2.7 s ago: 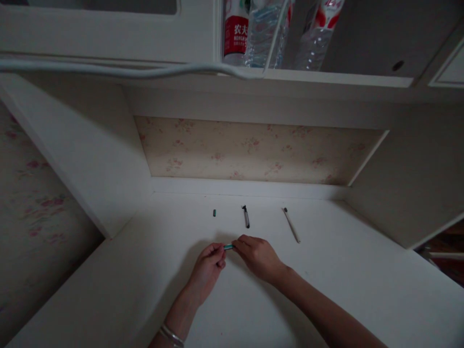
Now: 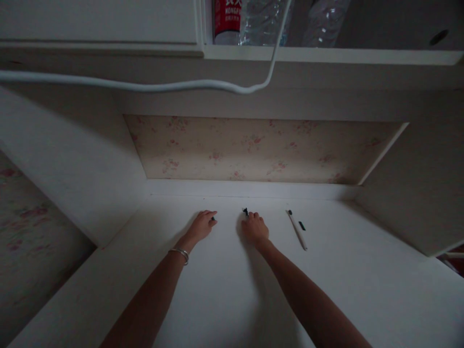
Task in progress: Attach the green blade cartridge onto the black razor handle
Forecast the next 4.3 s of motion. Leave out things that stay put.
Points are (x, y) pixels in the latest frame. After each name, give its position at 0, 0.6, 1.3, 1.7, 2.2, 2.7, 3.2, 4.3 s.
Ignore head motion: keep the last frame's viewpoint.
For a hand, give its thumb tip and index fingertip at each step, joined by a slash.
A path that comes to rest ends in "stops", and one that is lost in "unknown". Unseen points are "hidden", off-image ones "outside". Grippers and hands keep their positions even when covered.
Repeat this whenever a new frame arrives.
green blade cartridge: (213, 218) (215, 248) (221, 259) (222, 262) (225, 267) (228, 269) (226, 273) (224, 277)
black razor handle: (248, 218) (249, 250) (242, 293) (240, 296) (238, 304) (238, 305) (238, 308) (237, 317)
left hand: (216, 221)/(219, 213) (209, 247)/(215, 243) (214, 257)/(218, 252) (216, 261)/(220, 255) (218, 267)/(222, 260) (221, 273)/(225, 259) (220, 280)/(224, 263) (218, 279)/(222, 266)
right hand: (246, 221)/(248, 216) (249, 237)/(243, 237) (240, 267)/(236, 282) (238, 272)/(236, 285) (235, 278)/(232, 293) (233, 277)/(229, 291) (233, 280)/(231, 296) (234, 281)/(227, 301)

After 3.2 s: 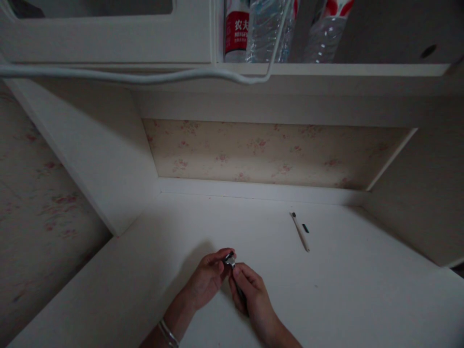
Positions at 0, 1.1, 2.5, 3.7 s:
left hand: (223, 266)/(227, 253) (221, 265)/(226, 255) (219, 262)/(226, 255) (225, 257)/(229, 250)
right hand: (235, 267)/(232, 282) (235, 267)/(229, 285) (230, 280)/(224, 287) (236, 264)/(225, 269)

